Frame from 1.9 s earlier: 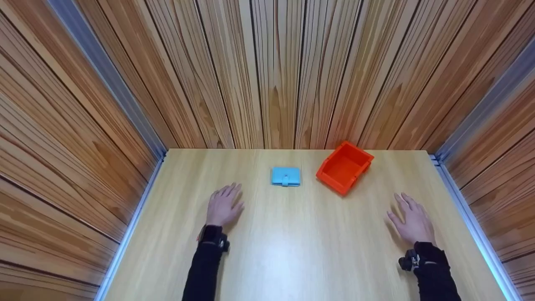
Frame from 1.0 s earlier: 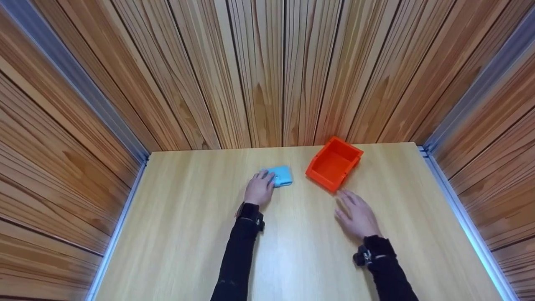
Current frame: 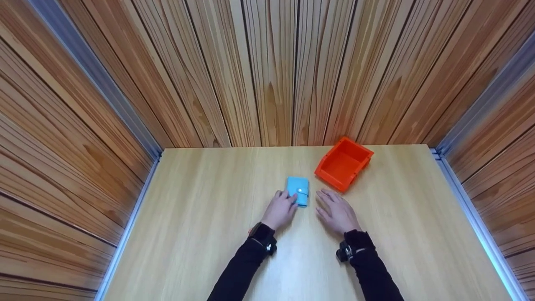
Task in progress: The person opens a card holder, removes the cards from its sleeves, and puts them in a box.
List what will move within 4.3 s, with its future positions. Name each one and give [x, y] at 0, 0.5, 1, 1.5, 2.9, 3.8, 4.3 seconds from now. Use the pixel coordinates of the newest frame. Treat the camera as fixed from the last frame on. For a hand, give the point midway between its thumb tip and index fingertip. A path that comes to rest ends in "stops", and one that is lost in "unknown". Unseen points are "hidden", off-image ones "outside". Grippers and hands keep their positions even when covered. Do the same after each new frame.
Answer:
light blue card holder: [297, 191] [300, 197] [299, 196] [299, 195] [308, 191] [306, 195] [304, 196]
left hand: [301, 199] [304, 205] [302, 204] [299, 199] [314, 194] [307, 196] [304, 196]
right hand: [321, 200] [311, 199] [308, 198] [305, 197] [319, 199] [327, 200] [329, 201]

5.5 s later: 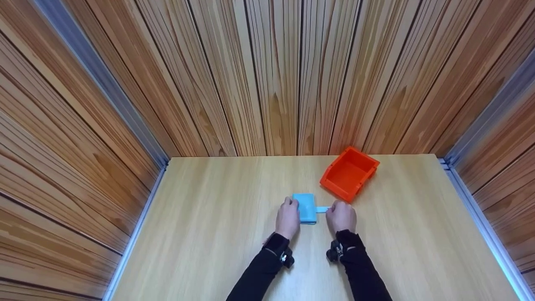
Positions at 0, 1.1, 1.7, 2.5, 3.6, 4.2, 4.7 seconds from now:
light blue card holder: [305, 208] [303, 206] [301, 209] [294, 209] stops
left hand: [301, 206] [309, 207] [293, 202] [276, 204] stops
right hand: [336, 213] [335, 213] [335, 213] [335, 213] [323, 206] [312, 209] [311, 210]

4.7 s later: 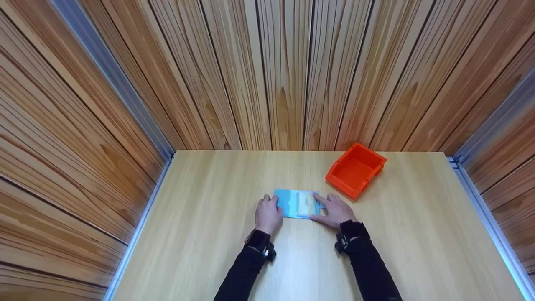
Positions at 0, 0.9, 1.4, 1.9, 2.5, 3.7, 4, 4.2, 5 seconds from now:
left hand: [282, 203] [297, 200] [297, 203] [300, 203] [300, 203] [301, 205] stops

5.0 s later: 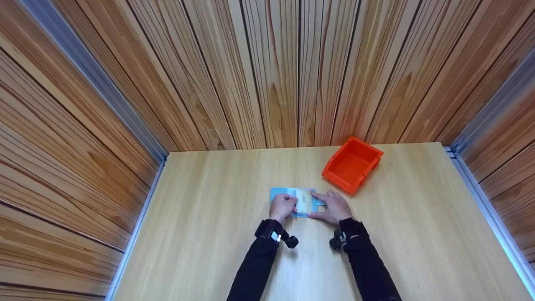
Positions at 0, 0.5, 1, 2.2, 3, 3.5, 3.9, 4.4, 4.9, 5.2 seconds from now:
pale yellow card: [303, 201] [299, 200] [297, 201] [288, 200] [287, 197] [293, 189] [295, 187] stops
left hand: [302, 201] [296, 201] [295, 201] [285, 200] [284, 197] [290, 189] [292, 187] stops
right hand: [314, 204] [313, 204] [313, 204] [313, 204] [314, 204] [313, 204] [313, 204] [319, 197] [309, 192] [309, 193]

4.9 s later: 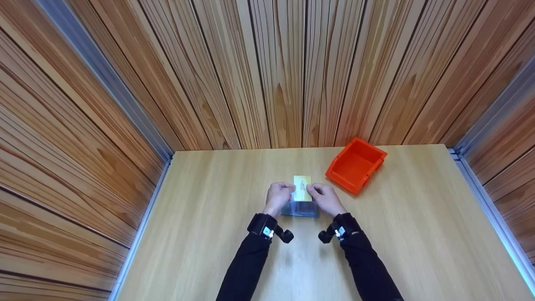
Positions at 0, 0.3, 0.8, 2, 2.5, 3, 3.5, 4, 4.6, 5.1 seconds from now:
pale yellow card: [302, 188] [303, 188] [305, 187] [334, 174] [346, 168] [346, 171] [345, 173] [342, 173] [345, 174] [350, 174]
left hand: [299, 188] [299, 189] [297, 190] [284, 201] stops
right hand: [313, 191] [313, 193] [315, 190] [342, 178] [351, 172] [353, 169] [348, 172] [345, 175] [344, 177] [344, 179]

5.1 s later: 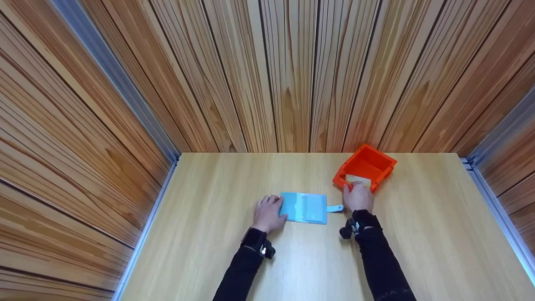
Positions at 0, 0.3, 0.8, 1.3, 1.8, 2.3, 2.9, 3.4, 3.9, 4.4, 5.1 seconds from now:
right hand: [352, 186] [351, 191] [351, 191] [351, 188] [343, 177] [325, 197] [322, 207] [320, 211] [323, 210] [311, 201] [300, 208]

